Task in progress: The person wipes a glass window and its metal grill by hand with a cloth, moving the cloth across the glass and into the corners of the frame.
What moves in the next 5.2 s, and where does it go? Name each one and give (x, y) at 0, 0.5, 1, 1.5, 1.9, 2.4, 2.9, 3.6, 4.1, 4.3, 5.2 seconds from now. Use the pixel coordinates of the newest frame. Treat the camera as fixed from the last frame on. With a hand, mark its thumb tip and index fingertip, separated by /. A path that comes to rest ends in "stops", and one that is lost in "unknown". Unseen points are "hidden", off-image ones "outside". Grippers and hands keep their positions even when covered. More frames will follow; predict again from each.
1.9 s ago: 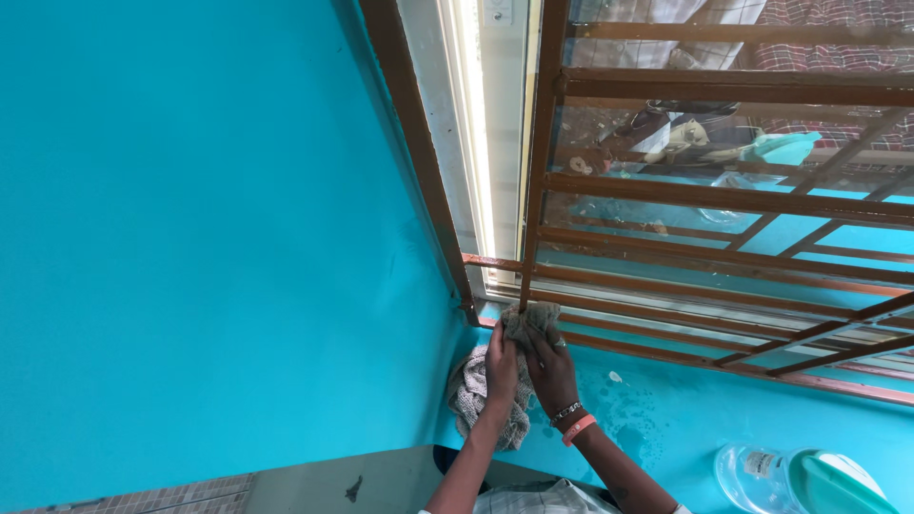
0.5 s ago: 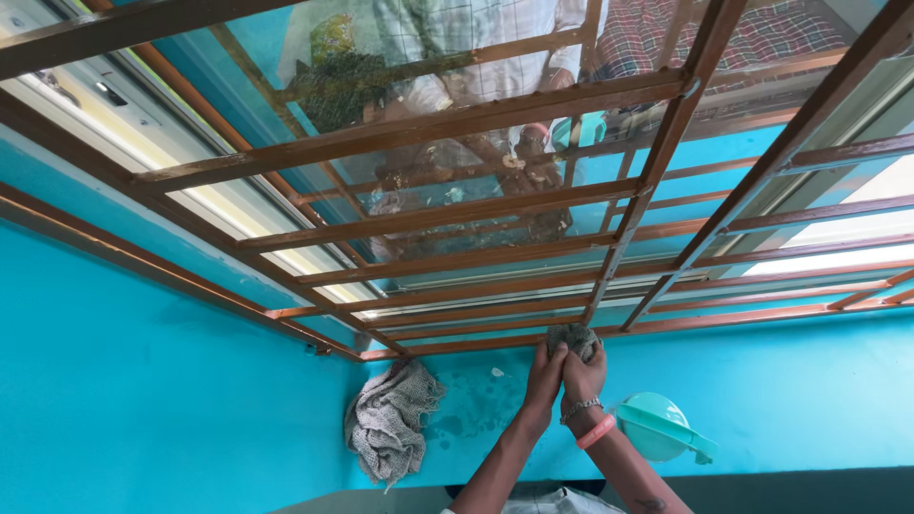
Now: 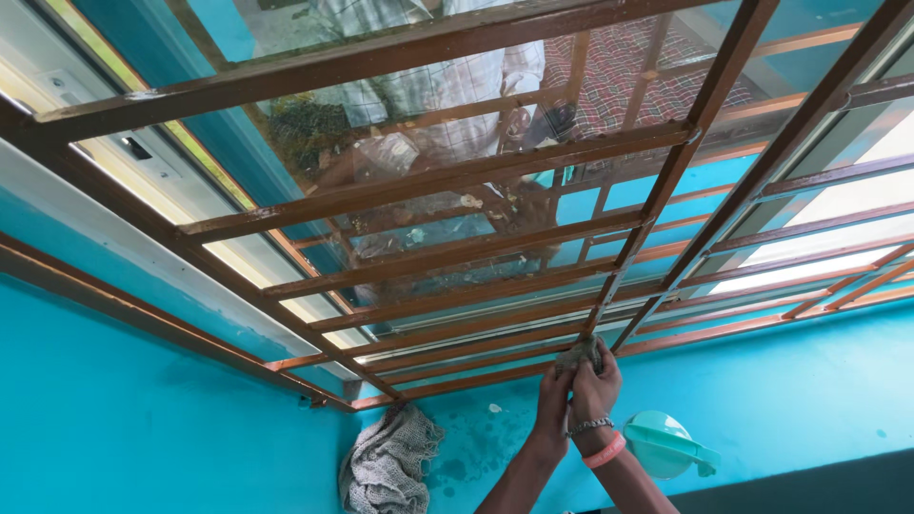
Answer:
small grey-green knitted cloth: (578, 356) (582, 350) (586, 345) (613, 334) (634, 299) (643, 260) (693, 239) (690, 194) (745, 46) (678, 133) (55, 183)
left hand: (574, 366)/(578, 355) (592, 366)/(574, 340) (598, 359)/(574, 338) (629, 351)/(590, 319) (649, 319)/(621, 285) (657, 293)/(646, 247) (689, 294)/(677, 235) (675, 252)/(648, 168) (793, 183)/(717, 71) (719, 218)/(692, 132) (22, 322)/outside
right hand: (583, 360)/(593, 338) (592, 352)/(598, 327) (594, 337)/(591, 317) (632, 333)/(621, 316) (653, 305)/(652, 262) (658, 265)/(661, 214) (703, 269)/(731, 196) (679, 233)/(721, 145) (701, 73)/outside (673, 170)/(707, 96) (56, 285)/outside

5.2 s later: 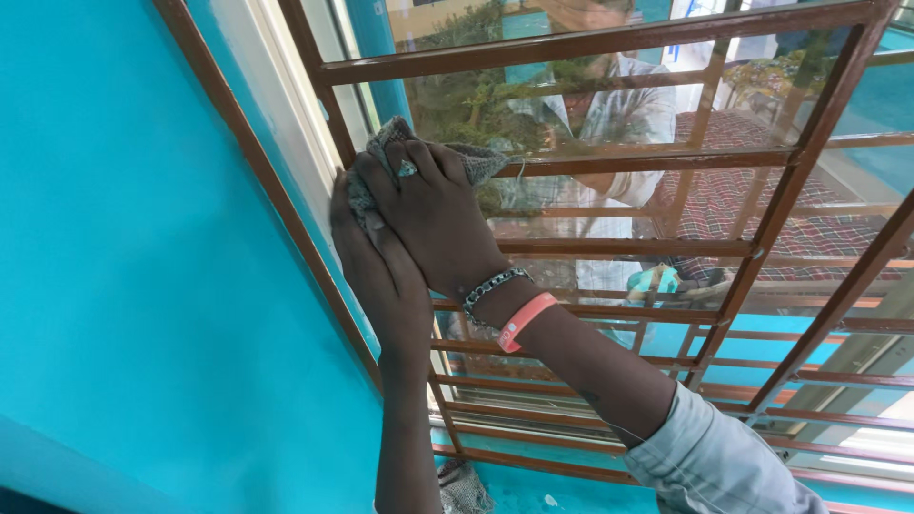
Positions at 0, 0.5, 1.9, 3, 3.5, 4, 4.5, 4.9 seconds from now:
small grey-green knitted cloth: (407, 160) (527, 153) (884, 299) outside outside outside outside (886, 354)
left hand: (374, 216)/(339, 169) (515, 213)/(489, 150) (866, 363)/(900, 307) outside outside outside outside outside/(885, 341)
right hand: (370, 211)/(362, 148) (515, 212)/(517, 130) (860, 336)/outside outside outside outside outside (872, 383)/(861, 337)

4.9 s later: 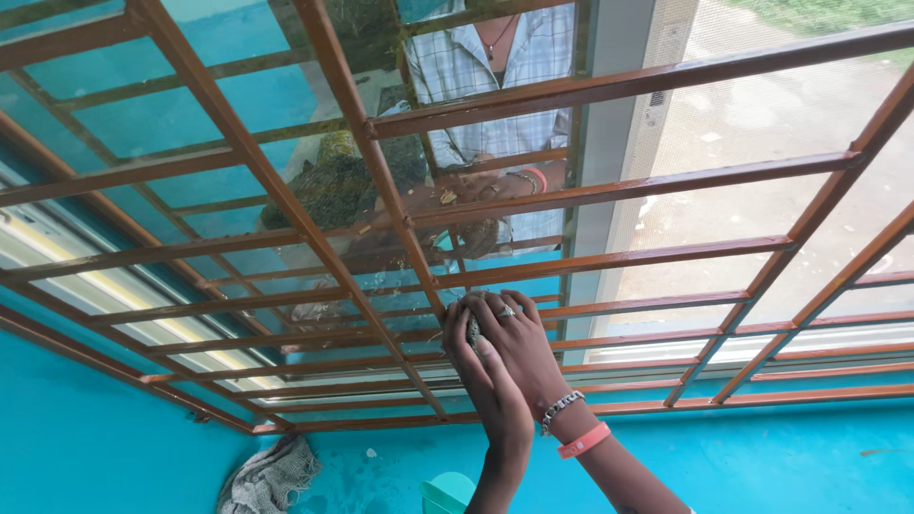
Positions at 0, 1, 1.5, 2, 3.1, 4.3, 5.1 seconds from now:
small grey-green knitted cloth: (473, 317) (694, 318) (498, 353) (563, 348) (596, 364) (693, 362) (711, 362)
left hand: (486, 345)/(465, 307) (740, 391)/(701, 344) (526, 379)/(495, 351) (610, 387)/(563, 348) (621, 411)/(590, 376) (734, 406)/(690, 354) (711, 372)/(694, 348)
right hand: (473, 342)/(471, 301) (679, 354)/(690, 322) (619, 369)/(603, 352) (584, 379)/(586, 342) (610, 407)/(614, 379) (679, 400)/(704, 364) (727, 373)/(730, 344)

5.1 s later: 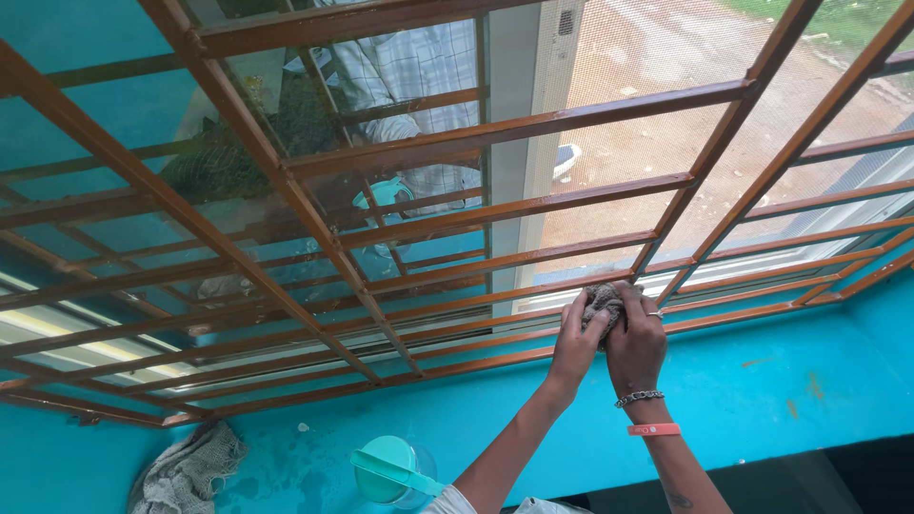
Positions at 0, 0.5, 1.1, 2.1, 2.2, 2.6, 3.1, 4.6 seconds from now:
small grey-green knitted cloth: (604, 303) (597, 309) (410, 340) (425, 345) (430, 353) (421, 361) (559, 335) (417, 357)
left hand: (603, 312)/(591, 290) (609, 332)/(581, 295) (420, 359)/(394, 349) (440, 370)/(410, 354) (443, 374)/(415, 362) (434, 368)/(424, 363) (559, 354)/(556, 350) (415, 385)/(417, 371)
right hand: (617, 311)/(619, 284) (592, 327)/(608, 298) (422, 360)/(410, 326) (426, 380)/(418, 340) (431, 386)/(427, 352) (420, 391)/(423, 349) (565, 357)/(564, 327) (420, 352)/(420, 353)

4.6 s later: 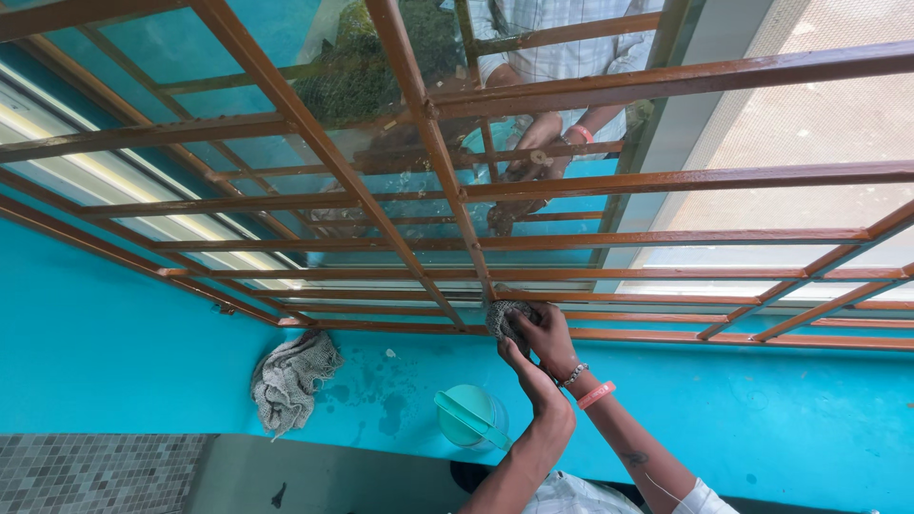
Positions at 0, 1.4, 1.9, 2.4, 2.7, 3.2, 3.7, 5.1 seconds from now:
small grey-green knitted cloth: (508, 318) (573, 330) (532, 330) (698, 325) (741, 328) (760, 320) (785, 291) (890, 280)
left hand: (505, 345)/(506, 332) (573, 353)/(576, 345) (531, 355)/(541, 338) (668, 347)/(675, 333) (732, 354)/(715, 326) (764, 336)/(735, 311) (788, 315)/(775, 279) outside/(884, 297)
right hand: (512, 314)/(511, 315) (588, 339)/(575, 302) (549, 363)/(537, 335) (705, 332)/(718, 321) (749, 329)/(782, 318) (763, 327)/(785, 307) (770, 314)/(800, 291) (888, 318)/outside

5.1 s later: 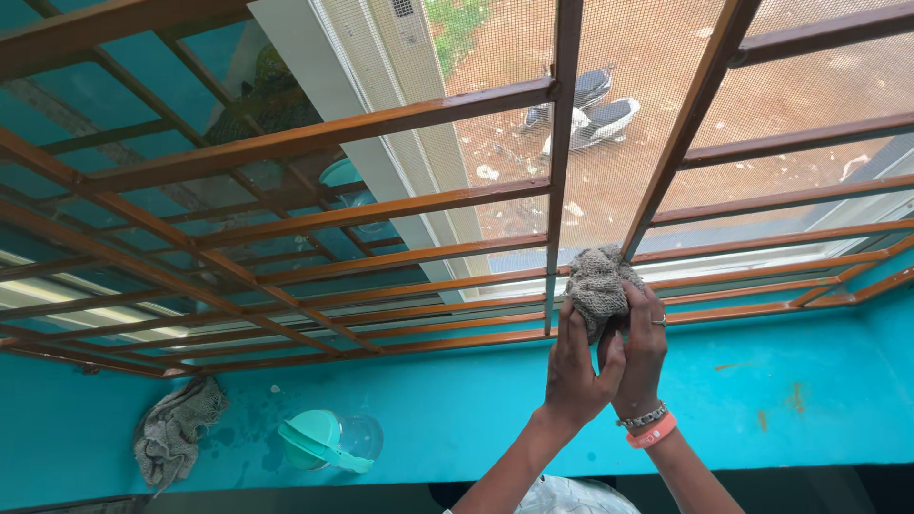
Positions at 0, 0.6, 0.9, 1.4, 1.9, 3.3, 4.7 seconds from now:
small grey-green knitted cloth: (600, 286) (669, 271) (673, 265) (684, 257) (702, 264) (681, 267) (696, 300)
left hand: (616, 339)/(593, 301) (686, 343)/(643, 294) (693, 325)/(670, 273) (699, 323)/(668, 275) (739, 313)/(697, 267) (735, 320)/(663, 286) (762, 330)/(698, 306)
right hand: (609, 318)/(625, 278) (646, 303)/(687, 253) (651, 295)/(676, 254) (649, 288)/(697, 255) (689, 295)/(714, 247) (679, 305)/(691, 260) (686, 320)/(711, 274)

